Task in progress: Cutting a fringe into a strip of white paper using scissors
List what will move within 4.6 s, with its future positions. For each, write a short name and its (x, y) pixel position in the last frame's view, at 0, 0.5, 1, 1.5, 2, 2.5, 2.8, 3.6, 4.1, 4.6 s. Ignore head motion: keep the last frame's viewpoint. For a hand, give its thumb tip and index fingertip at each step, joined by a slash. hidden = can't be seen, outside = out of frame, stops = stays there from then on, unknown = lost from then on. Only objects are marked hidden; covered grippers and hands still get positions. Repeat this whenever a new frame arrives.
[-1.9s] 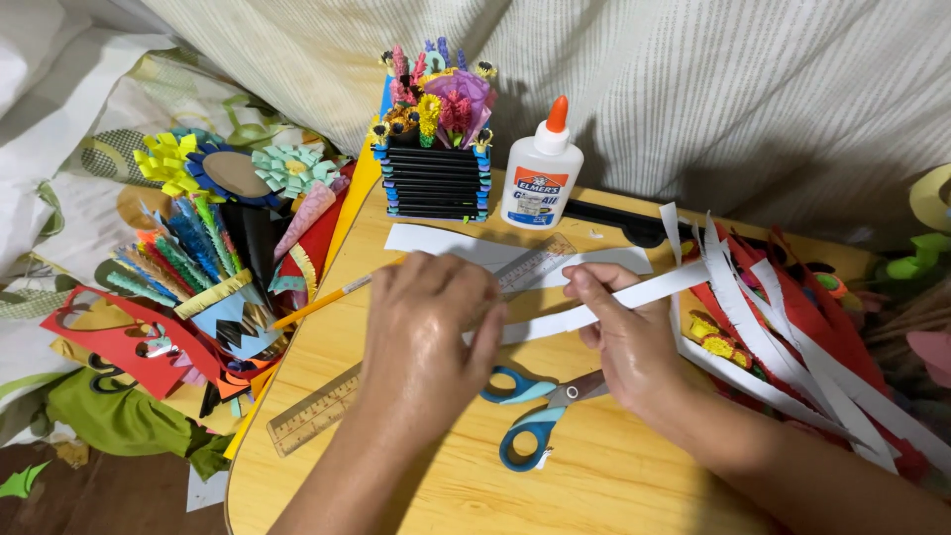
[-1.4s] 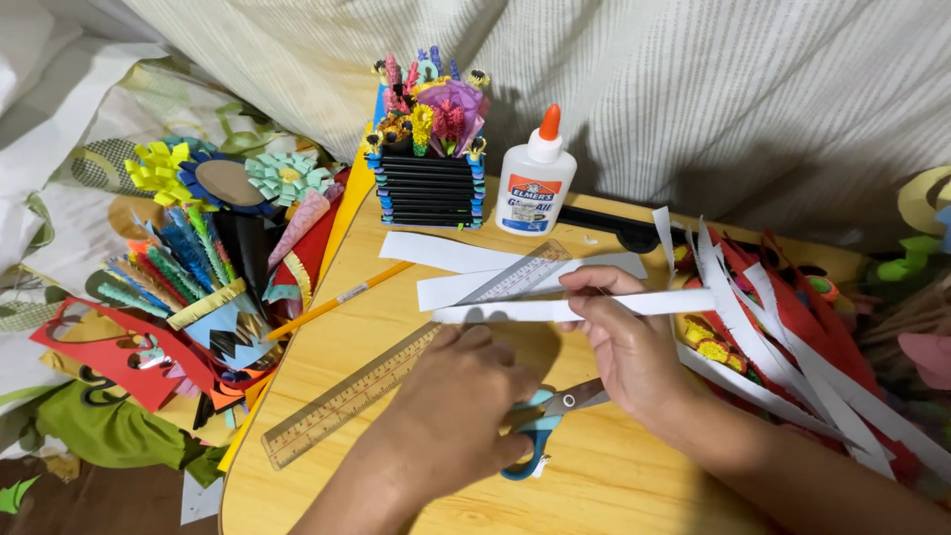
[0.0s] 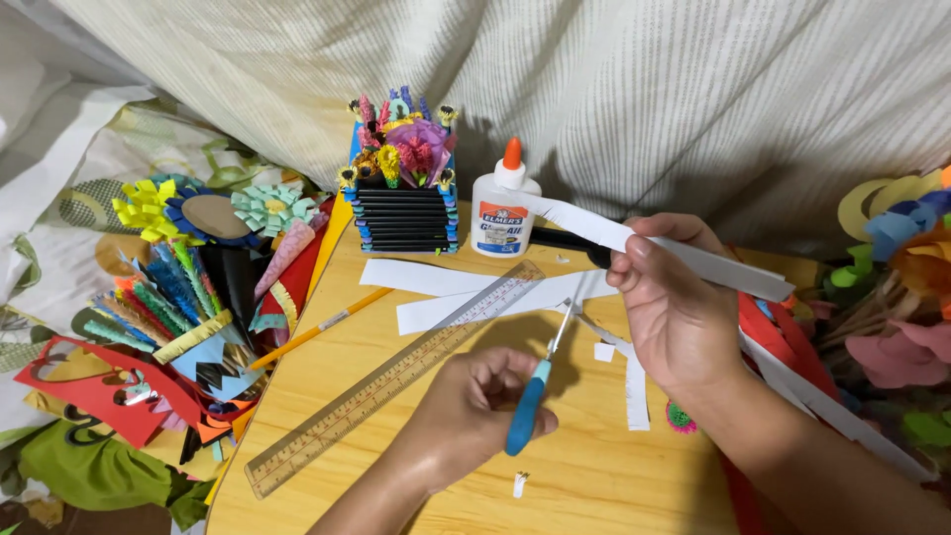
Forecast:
folded white paper strip: (639, 244) (583, 298) (569, 308) stops
left hand: (557, 421)/(547, 385) (549, 426)/(556, 349) (529, 422)/(560, 342) (525, 422)/(538, 370) (527, 424)/(545, 367) (527, 423)/(546, 379) (524, 421)/(538, 389) (530, 430)/(546, 384) stops
right hand: (635, 245)/(643, 235) (585, 309)/(587, 288) (569, 322)/(581, 303) stops

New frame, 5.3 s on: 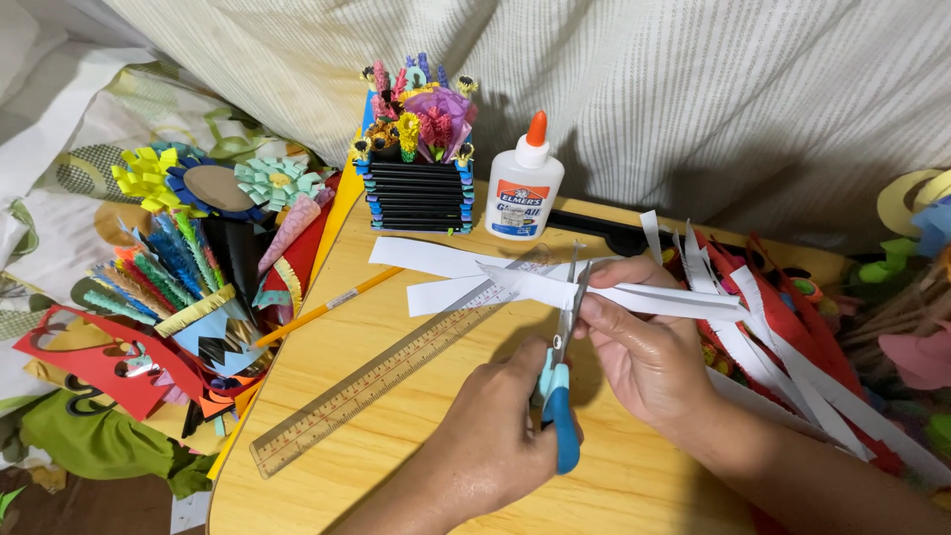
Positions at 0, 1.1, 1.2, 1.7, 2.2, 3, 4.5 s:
left hand: (552, 422)/(571, 374) (540, 417)/(559, 361) (544, 421)/(571, 346) (549, 424)/(564, 371) (550, 425)/(566, 374) (546, 423)/(557, 382) (553, 428)/(558, 390)

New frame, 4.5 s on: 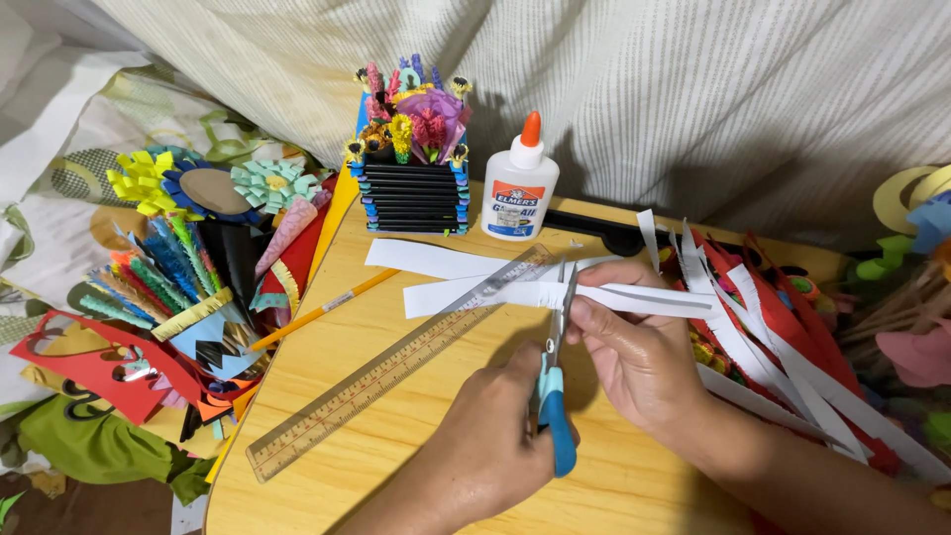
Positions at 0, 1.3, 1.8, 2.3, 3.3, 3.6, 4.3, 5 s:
folded white paper strip: (581, 296) (576, 296) (574, 296) (572, 293) (572, 294) (569, 291) (563, 297) (561, 291)
left hand: (550, 428)/(555, 389) (547, 426)/(561, 371) (544, 426)/(556, 375) (540, 419)/(548, 383) (542, 423)/(553, 385) (541, 423)/(549, 395) (548, 427)/(573, 350) (540, 422)/(540, 396)

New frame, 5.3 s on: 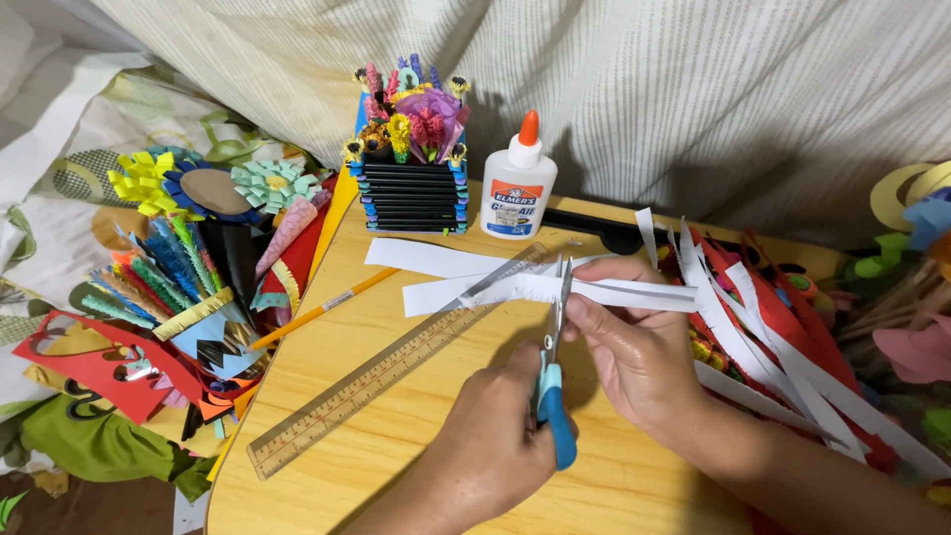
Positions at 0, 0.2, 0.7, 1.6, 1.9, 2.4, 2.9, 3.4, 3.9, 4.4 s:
left hand: (547, 419)/(556, 378) (543, 419)/(564, 358) (555, 424)/(564, 354) (550, 422)/(569, 358) (538, 421)/(555, 375) (550, 421)/(564, 366) (554, 423)/(570, 367) (555, 424)/(565, 381) stops

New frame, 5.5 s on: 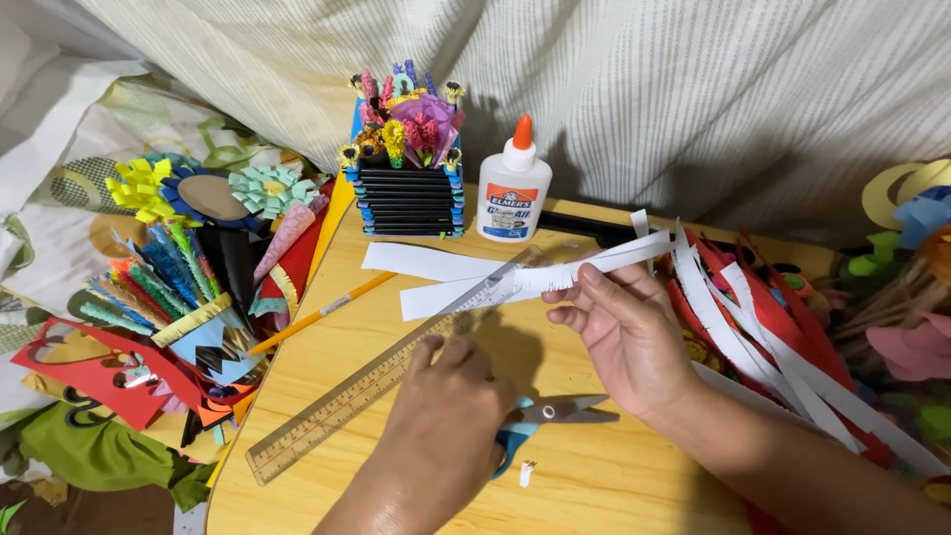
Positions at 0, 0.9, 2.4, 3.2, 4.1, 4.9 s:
blue-handled scissors: (535, 415) (533, 440) stops
folded white paper strip: (557, 276) (552, 321) (526, 309) stops
left hand: (491, 444)/(495, 404) (535, 353)/(517, 376) (517, 329)/(510, 347) stops
right hand: (584, 277)/(586, 278) (548, 320)/(518, 298) (537, 332)/(525, 332) (535, 330)/(533, 342) (551, 332)/(532, 334) (536, 330)/(529, 338)

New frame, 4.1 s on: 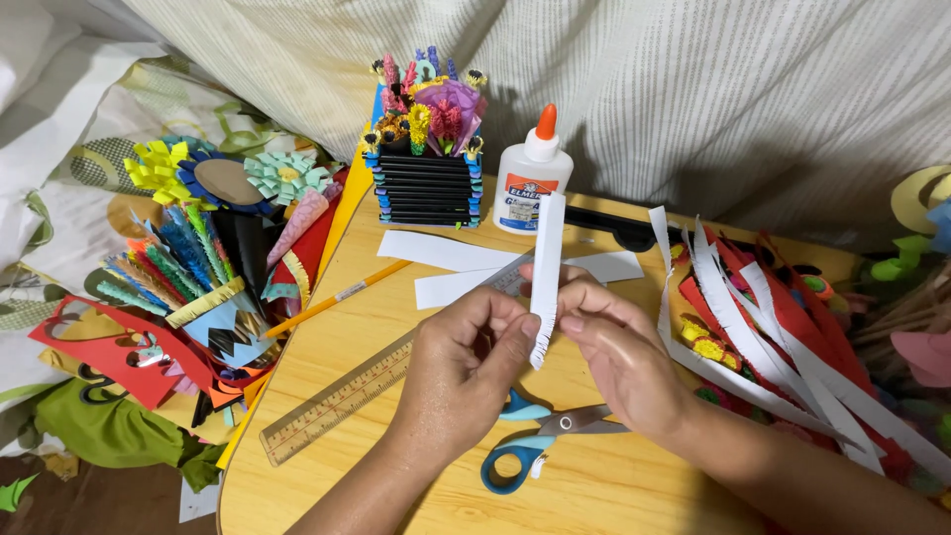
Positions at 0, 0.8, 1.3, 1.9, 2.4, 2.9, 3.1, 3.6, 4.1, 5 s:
right hand: (566, 322)/(547, 324) (552, 320)/(544, 327) (566, 309)/(550, 316) (554, 322)/(547, 323) (547, 332)/(545, 333) (553, 327)/(547, 330) (557, 319)/(551, 323) (553, 319)/(542, 316) (552, 326)/(547, 323) (557, 317)/(549, 322)

